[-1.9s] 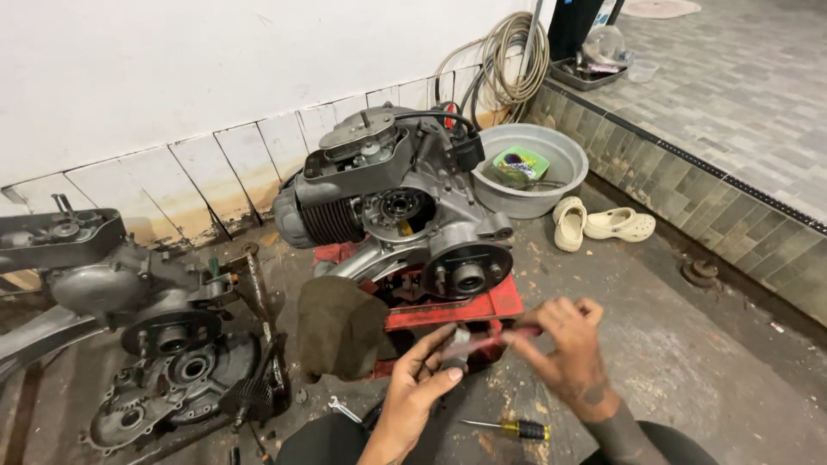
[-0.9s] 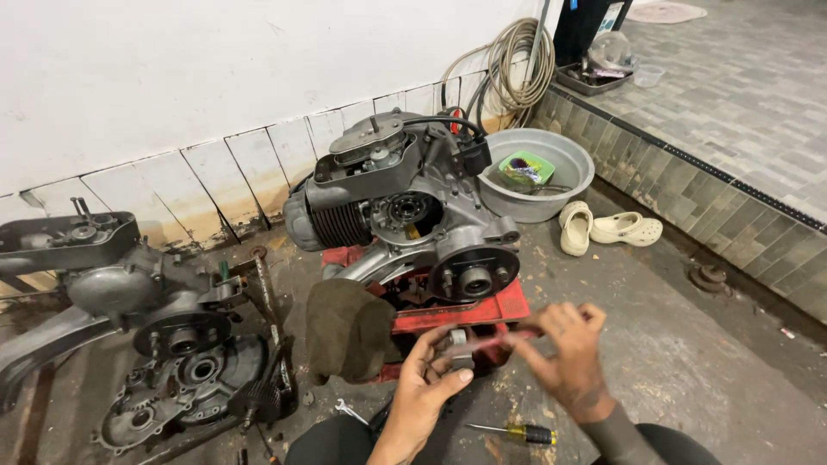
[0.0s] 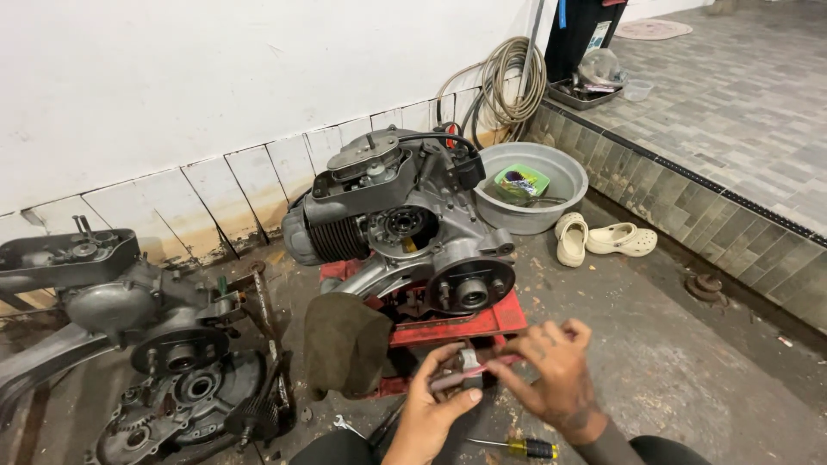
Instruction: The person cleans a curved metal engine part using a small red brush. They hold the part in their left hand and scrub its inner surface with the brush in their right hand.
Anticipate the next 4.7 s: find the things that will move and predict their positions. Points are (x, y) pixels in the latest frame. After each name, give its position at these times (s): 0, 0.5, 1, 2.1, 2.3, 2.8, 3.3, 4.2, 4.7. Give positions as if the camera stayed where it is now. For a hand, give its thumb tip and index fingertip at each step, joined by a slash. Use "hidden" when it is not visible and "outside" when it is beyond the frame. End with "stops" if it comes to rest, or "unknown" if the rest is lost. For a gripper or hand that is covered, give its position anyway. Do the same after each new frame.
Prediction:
curved metal brake shoe: (470, 371) (457, 367) (451, 365) (461, 373) (454, 376) (455, 379) (459, 384) (463, 379) (468, 378)
small red-handled brush: (481, 369) (505, 339) (484, 364) (506, 339) (482, 368) (495, 346) (488, 362) (488, 369) (509, 343)
left hand: (476, 398)/(462, 349) (461, 391)/(449, 343) (459, 389)/(445, 345) (462, 395)/(458, 349) (457, 401)/(458, 353) (454, 398)/(457, 353) (462, 397)/(467, 356) (465, 399)/(474, 358) (470, 397)/(471, 354)
right hand: (494, 358)/(504, 351) (513, 336)/(523, 337) (499, 352)/(509, 352) (510, 339)/(521, 341) (495, 359)/(508, 353) (506, 344)/(519, 345) (501, 355)/(512, 348) (501, 354)/(514, 353) (516, 343)/(531, 345)

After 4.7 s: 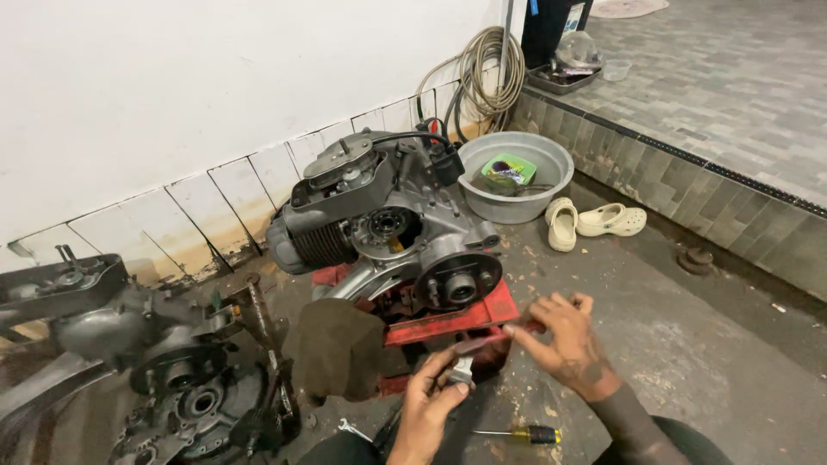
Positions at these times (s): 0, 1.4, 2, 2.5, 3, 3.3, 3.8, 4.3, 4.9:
curved metal brake shoe: (460, 375) (461, 377) (460, 375) (460, 393) (459, 402) (459, 401) (456, 399) (453, 395) (450, 396)
small red-handled brush: (498, 337) (494, 341) (500, 334) (486, 355) (507, 332) (503, 337) (502, 338) (492, 342) (490, 342)
left hand: (462, 393)/(462, 350) (462, 393)/(462, 353) (460, 393)/(461, 350) (444, 374)/(455, 344) (436, 366)/(450, 342) (436, 365)/(449, 344) (438, 369)/(451, 346) (431, 364)/(441, 348) (428, 362)/(441, 343)

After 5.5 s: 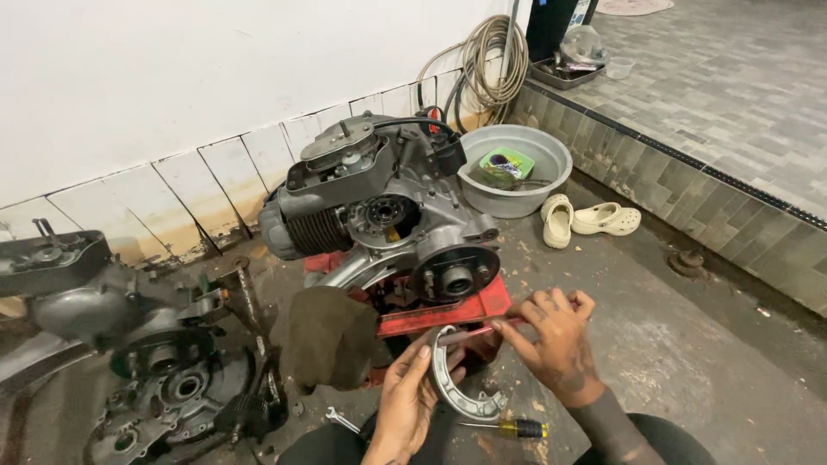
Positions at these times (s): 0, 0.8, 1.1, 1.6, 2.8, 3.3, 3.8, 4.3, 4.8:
curved metal brake shoe: (445, 386) (441, 392) (436, 395) (440, 401) (430, 391) (405, 371) (407, 370) (398, 365) (423, 383)
small red-handled brush: (485, 331) (476, 347) (471, 351) (484, 340) (463, 366) (481, 366) (474, 365) (479, 355) (456, 354)
left hand: (423, 353)/(438, 334) (420, 352)/(438, 334) (418, 350)/(438, 336) (424, 354)/(445, 345) (405, 349)/(428, 338) (376, 341)/(397, 328) (382, 343)/(399, 326) (371, 340)/(386, 320) (396, 346)/(420, 329)
right hand: (492, 325)/(510, 319) (486, 336)/(504, 332) (484, 341)/(498, 332) (484, 339)/(502, 333) (471, 357)/(479, 348) (487, 360)/(499, 356) (480, 356)/(493, 348) (483, 351)/(496, 343) (462, 349)/(478, 341)

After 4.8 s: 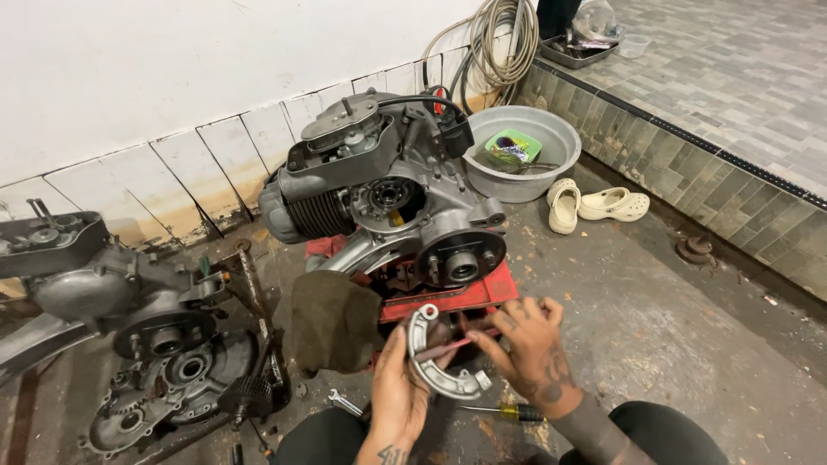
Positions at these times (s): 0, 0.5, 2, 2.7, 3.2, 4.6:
curved metal brake shoe: (426, 371) (449, 375) (456, 350) (454, 347) (448, 344) (443, 346)
small red-handled brush: (461, 342) (497, 309) (505, 320) (492, 330) (504, 320) (493, 328)
left hand: (400, 333)/(424, 316) (437, 346)/(444, 319) (462, 378)/(457, 330) (466, 375)/(456, 336) (458, 369)/(445, 334) (461, 370)/(436, 343)
right hand: (467, 338)/(484, 330) (503, 305)/(522, 302) (521, 306)/(522, 317) (508, 317)/(517, 317) (517, 310)/(527, 312) (504, 319)/(517, 317)

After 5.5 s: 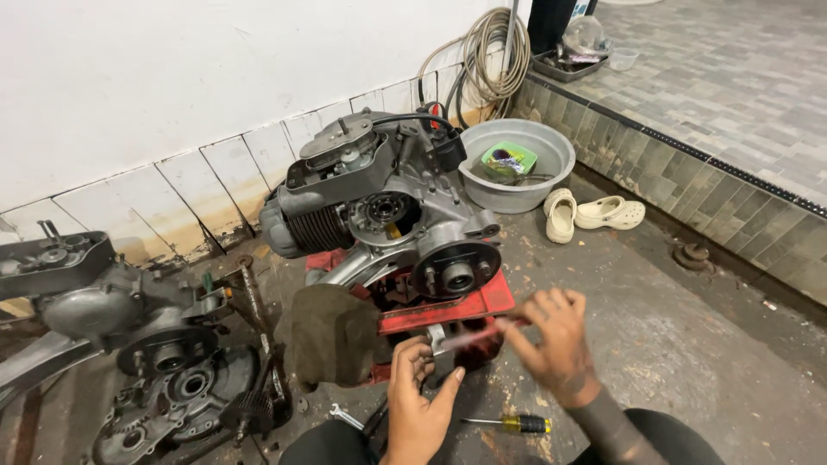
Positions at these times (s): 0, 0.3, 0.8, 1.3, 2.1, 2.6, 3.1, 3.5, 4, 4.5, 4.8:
curved metal brake shoe: (441, 351) (439, 351) (439, 353) (434, 359) (441, 389) (443, 397) (441, 384) (441, 382) (441, 385) (440, 378) (430, 377)
small red-handled brush: (485, 335) (481, 334) (486, 325) (477, 342) (486, 333) (498, 321) (485, 326) (493, 316) (475, 341) (459, 346) (456, 344)
left hand: (459, 376)/(431, 349) (457, 374)/(431, 349) (454, 374)/(432, 348) (442, 384)/(432, 348) (439, 369)/(441, 334) (436, 368)/(443, 336) (437, 365)/(436, 330) (427, 365)/(419, 328) (425, 364)/(426, 329) (426, 366)/(415, 324) (414, 360)/(409, 324)
right hand: (496, 322)/(507, 323) (492, 321)/(507, 322) (493, 319)/(508, 319) (488, 331)/(497, 336) (499, 321)/(509, 325) (505, 314)/(518, 316) (491, 321)/(501, 324) (499, 314)/(509, 317) (487, 331)/(501, 328) (477, 341)/(488, 344) (477, 339)/(489, 338)

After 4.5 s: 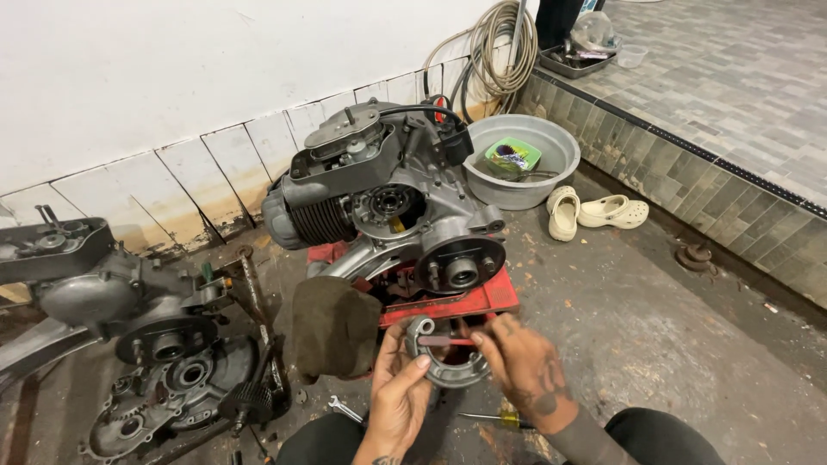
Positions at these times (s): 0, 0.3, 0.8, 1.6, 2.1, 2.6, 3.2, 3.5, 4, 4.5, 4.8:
curved metal brake shoe: (439, 373) (429, 372) (437, 375) (431, 365) (439, 374) (424, 385) (424, 393) (433, 399) (438, 396) (426, 383) (422, 384)
small red-handled brush: (459, 341) (456, 339) (459, 341) (452, 345) (461, 343) (470, 346) (468, 343) (476, 337) (492, 337) (450, 385) (443, 394)
left hand: (425, 360)/(415, 319) (413, 355)/(408, 318) (425, 360)/(418, 319) (423, 359)/(407, 319) (423, 359)/(415, 321) (404, 341)/(412, 313) (406, 346)/(428, 327) (419, 350)/(447, 346) (435, 352)/(447, 344) (417, 345)/(435, 338) (418, 344)/(433, 335)
right hand: (477, 336)/(488, 340) (477, 335)/(489, 334) (481, 337)/(488, 336) (474, 344)/(482, 349) (487, 335)/(493, 340) (489, 338)/(492, 335) (477, 344)/(483, 325) (485, 344)/(491, 320) (497, 344)/(514, 332) (460, 385)/(469, 363) (456, 388)/(468, 369)

